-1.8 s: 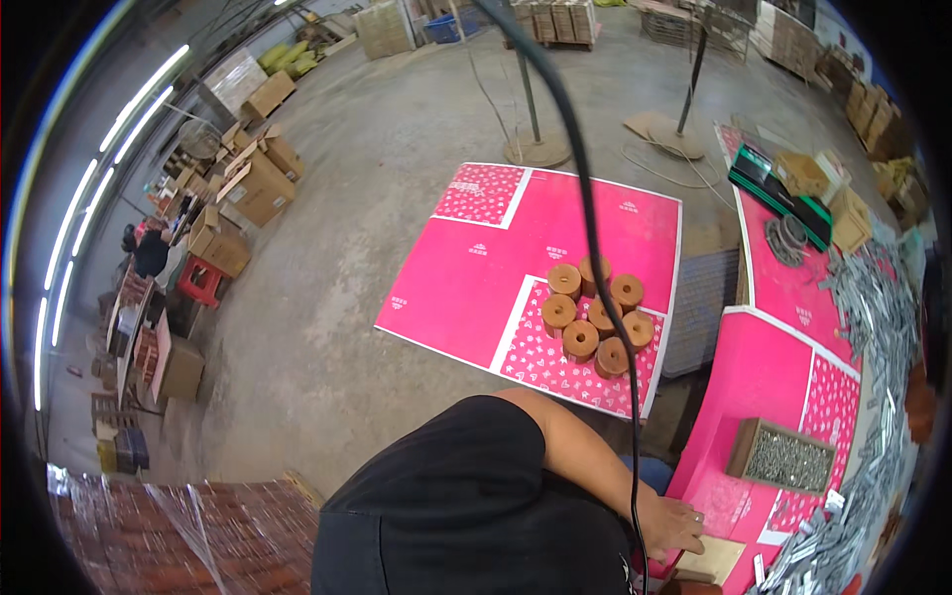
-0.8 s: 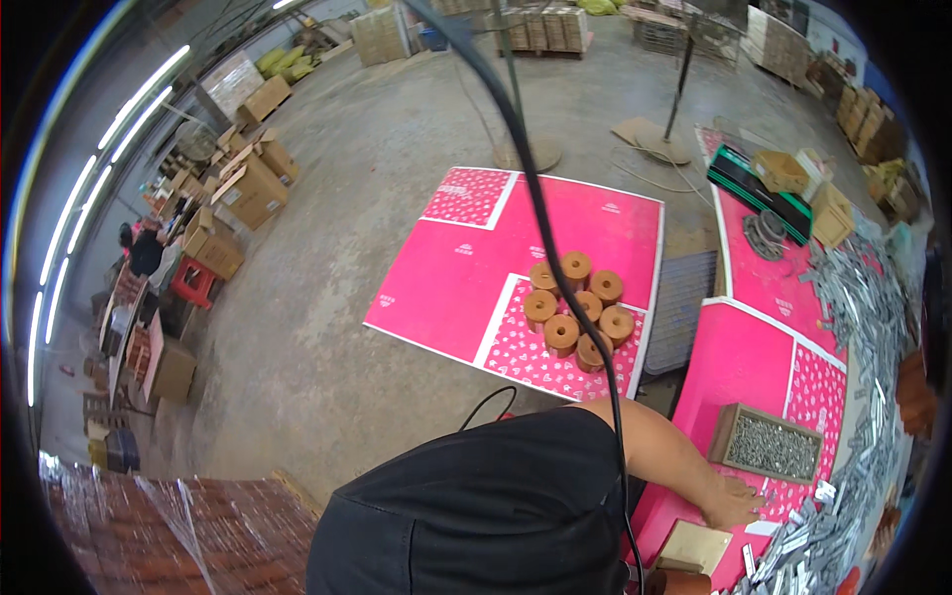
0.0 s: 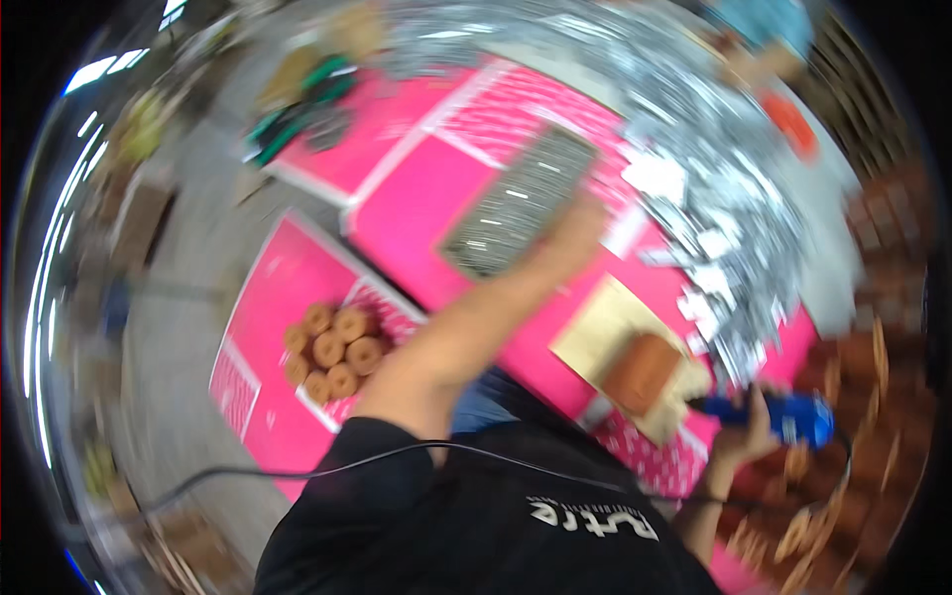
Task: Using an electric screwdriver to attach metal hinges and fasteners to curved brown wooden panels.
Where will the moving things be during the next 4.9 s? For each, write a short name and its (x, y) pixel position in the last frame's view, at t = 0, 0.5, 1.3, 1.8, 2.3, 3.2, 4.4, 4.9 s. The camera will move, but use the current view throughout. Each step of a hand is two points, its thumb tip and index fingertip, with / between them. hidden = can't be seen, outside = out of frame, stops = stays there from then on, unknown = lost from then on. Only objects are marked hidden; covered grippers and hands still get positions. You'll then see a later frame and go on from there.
blue electric screwdriver: (773, 416) (758, 448) (754, 422) (759, 428) (759, 447) (789, 408) (787, 351) (772, 332)
silver metal plate: hidden hidden hidden (654, 325) (663, 351) (652, 374) stops
left hand: (590, 229)/(596, 221) (616, 262)/(607, 259) (653, 260)/(654, 253) (668, 321)/(666, 302) (673, 348)/(677, 326) (625, 355)/(641, 349) (654, 374)/(662, 351) (656, 378)/(661, 353)
right hand: (753, 387)/(770, 380) (741, 418)/(760, 411) (745, 404)/(759, 394) (740, 398)/(759, 394) (741, 418)/(759, 413) (805, 398)/(821, 366) (731, 334)/(761, 295) (710, 320)/(734, 288)

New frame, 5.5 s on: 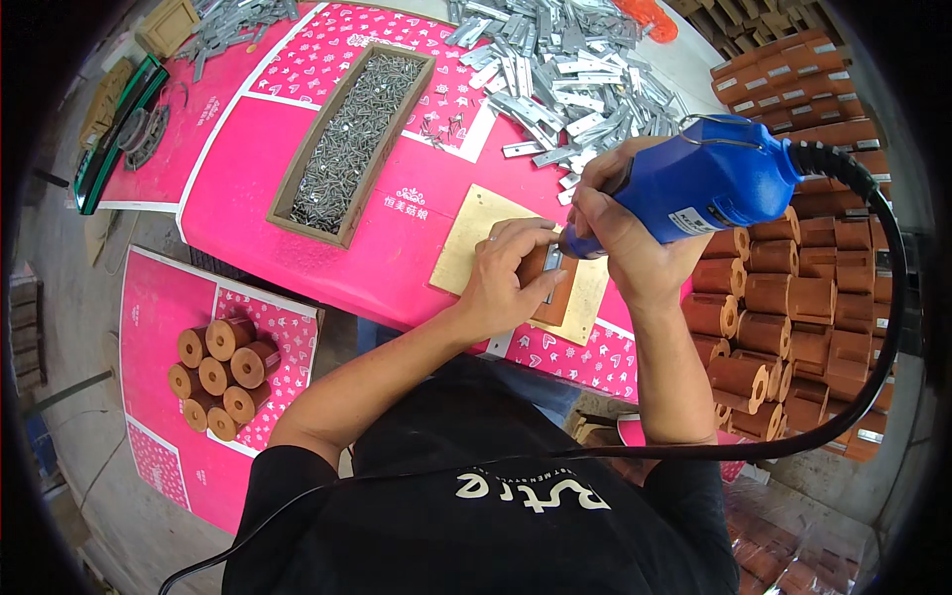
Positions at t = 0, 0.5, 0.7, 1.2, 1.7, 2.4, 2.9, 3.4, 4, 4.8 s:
blue electric screwdriver: (687, 186) (679, 195) (711, 235) (747, 332) (731, 338) (721, 337) (717, 335) (705, 341) (702, 347) (744, 294)
left hand: (557, 274)/(555, 240) (560, 277)/(558, 236) (552, 254)/(547, 219) (474, 109)/(463, 99) (472, 105)/(470, 103) (515, 127)/(508, 119) (489, 119)/(495, 109) (468, 111)/(478, 101) (476, 100)/(468, 93) (534, 300)/(535, 292)
right hand: (584, 191)/(605, 162) (580, 217)/(607, 163) (623, 252)/(658, 196) (731, 328)/(756, 298) (705, 324)/(729, 299) (689, 327)/(713, 304) (682, 325)/(706, 294) (666, 332)/(690, 306) (656, 341)/(680, 315) (753, 288)/(769, 240)

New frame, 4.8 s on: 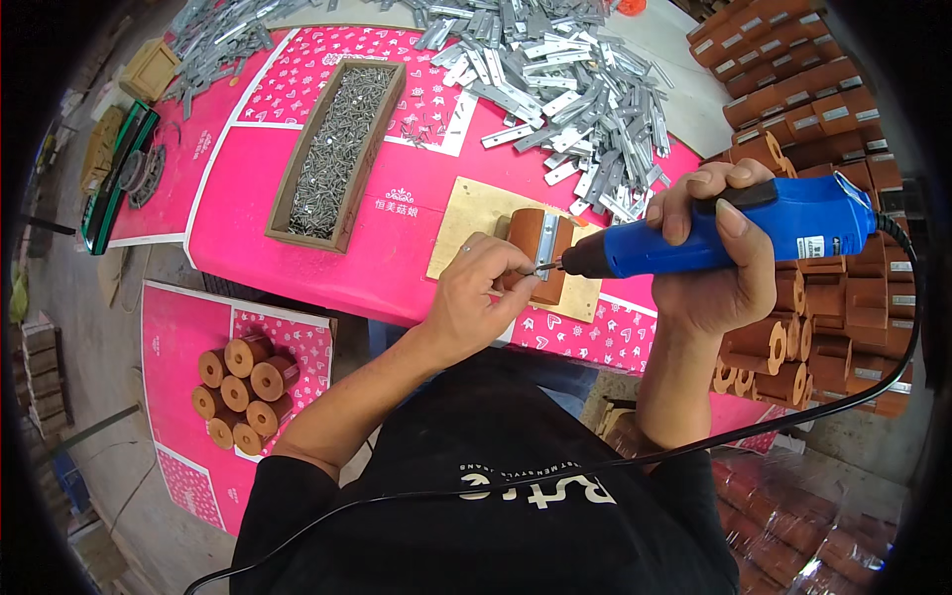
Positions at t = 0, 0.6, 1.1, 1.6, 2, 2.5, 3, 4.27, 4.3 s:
blue electric screwdriver: (726, 231) (727, 213) (713, 209) (692, 198) (673, 198) (706, 223) (721, 284) (695, 276) (693, 276)
left hand: (527, 278)/(525, 270) (533, 274)/(533, 269) (551, 274)/(544, 257) (552, 278)/(542, 257) (550, 279)/(542, 252) (532, 303)/(528, 203) (528, 287)/(571, 223) (530, 213)/(532, 198) (538, 209)/(541, 192)
right hand: (734, 222)/(741, 170) (720, 204)/(720, 149) (646, 208)/(676, 155) (591, 206)/(621, 149) (565, 216)/(593, 163) (629, 261)/(647, 199) (690, 280)/(707, 252) (654, 261)/(672, 240) (654, 261)/(672, 240)

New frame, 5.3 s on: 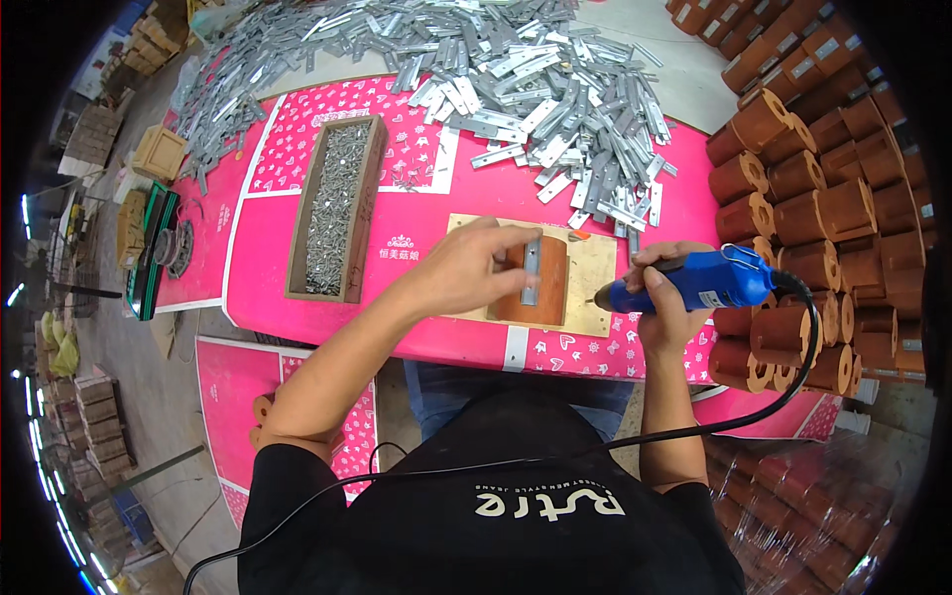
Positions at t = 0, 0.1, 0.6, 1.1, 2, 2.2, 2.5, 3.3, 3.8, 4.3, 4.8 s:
blue electric screwdriver: (693, 283) (694, 279) (694, 265) (722, 253) (713, 284) (730, 274) (713, 235) (666, 179) (614, 146) (586, 159) (558, 176)
small screw: hidden hidden hidden hidden hidden hidden (521, 266) (527, 270) (535, 249) hidden hidden
left hand: (520, 269)/(527, 239) (484, 221)/(485, 194) (440, 180)/(437, 175) (434, 200)/(434, 185) (419, 227)/(413, 226) (458, 243)/(461, 234) (512, 269)/(514, 256) (535, 270)/(523, 268) (551, 268)/(534, 248) (554, 265)/(533, 247) (554, 270)/(528, 234)
right hand: (650, 271)/(671, 245) (653, 269)/(675, 242) (657, 254)/(670, 234) (704, 235)/(720, 200) (686, 273)/(707, 237) (725, 259)/(739, 211) (720, 219)/(727, 162) (621, 171)/(628, 115) (535, 173)/(544, 115) (505, 196)/(514, 143) (489, 240)/(485, 173)

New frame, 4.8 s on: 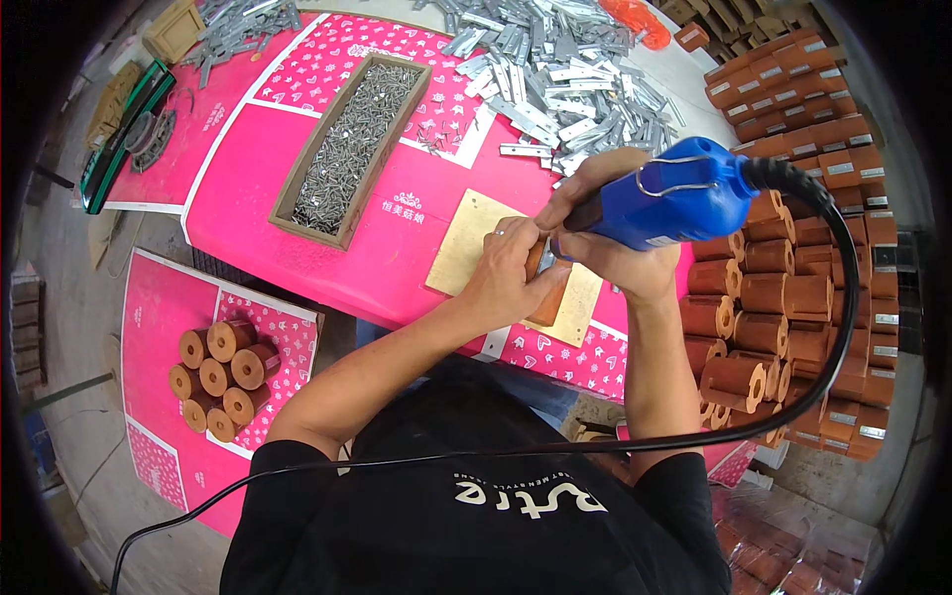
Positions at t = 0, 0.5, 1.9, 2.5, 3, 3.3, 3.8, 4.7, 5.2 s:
blue electric screwdriver: (657, 201) (716, 320) (731, 340) (728, 310) (728, 262) (706, 237) (678, 220) (661, 229) (745, 316)
left hand: (564, 273)/(551, 233) (484, 134)/(487, 118) (513, 278)/(515, 268) (531, 300)/(529, 291) (547, 298)/(544, 282) (548, 301)/(541, 277) (547, 299)/(539, 277) (546, 301)/(541, 266) (525, 320)/(543, 221)
right hand: (569, 228)/(594, 169) (692, 306)/(715, 285) (745, 338)/(766, 302) (750, 310)/(765, 265) (697, 248)/(714, 205) (636, 234)/(664, 181) (573, 231)/(605, 177) (559, 248)/(592, 198) (727, 345)/(754, 294)

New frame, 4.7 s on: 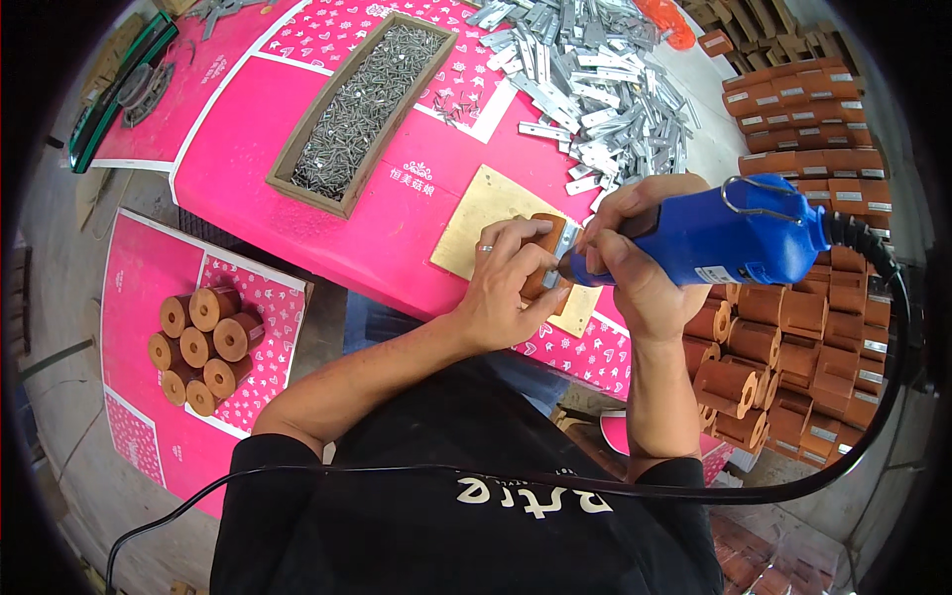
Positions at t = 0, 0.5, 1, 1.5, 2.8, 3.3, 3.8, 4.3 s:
blue electric screwdriver: (702, 238) (767, 333) (697, 330) (684, 324) (708, 367) (669, 378) (699, 380) (703, 365)
brown wooden cylinder: (546, 262) (552, 265) (558, 271) (410, 338) hidden hidden hidden hidden
silver metal plate: hidden hidden (548, 267) (371, 341) hidden hidden hidden hidden
silver metal plate: (559, 254) (568, 264) (514, 286) (442, 316) hidden hidden hidden hidden
brown wooden cylinder: hidden hidden hidden hidden (771, 219) (771, 219) (748, 209) (542, 258)
left hand: (556, 290)/(554, 254) (530, 307)/(559, 207) (524, 304)/(595, 232) (418, 381)/(376, 318) (184, 347)/(168, 342) (754, 237)/(769, 197) (760, 198)/(749, 174) (562, 231)/(547, 218)
right hand: (594, 242)/(637, 196) (746, 359)/(779, 314) (666, 318)/(689, 298) (666, 314)/(684, 289) (680, 342)/(705, 334) (642, 354)/(671, 348) (674, 356)/(694, 347) (691, 348)/(705, 336)

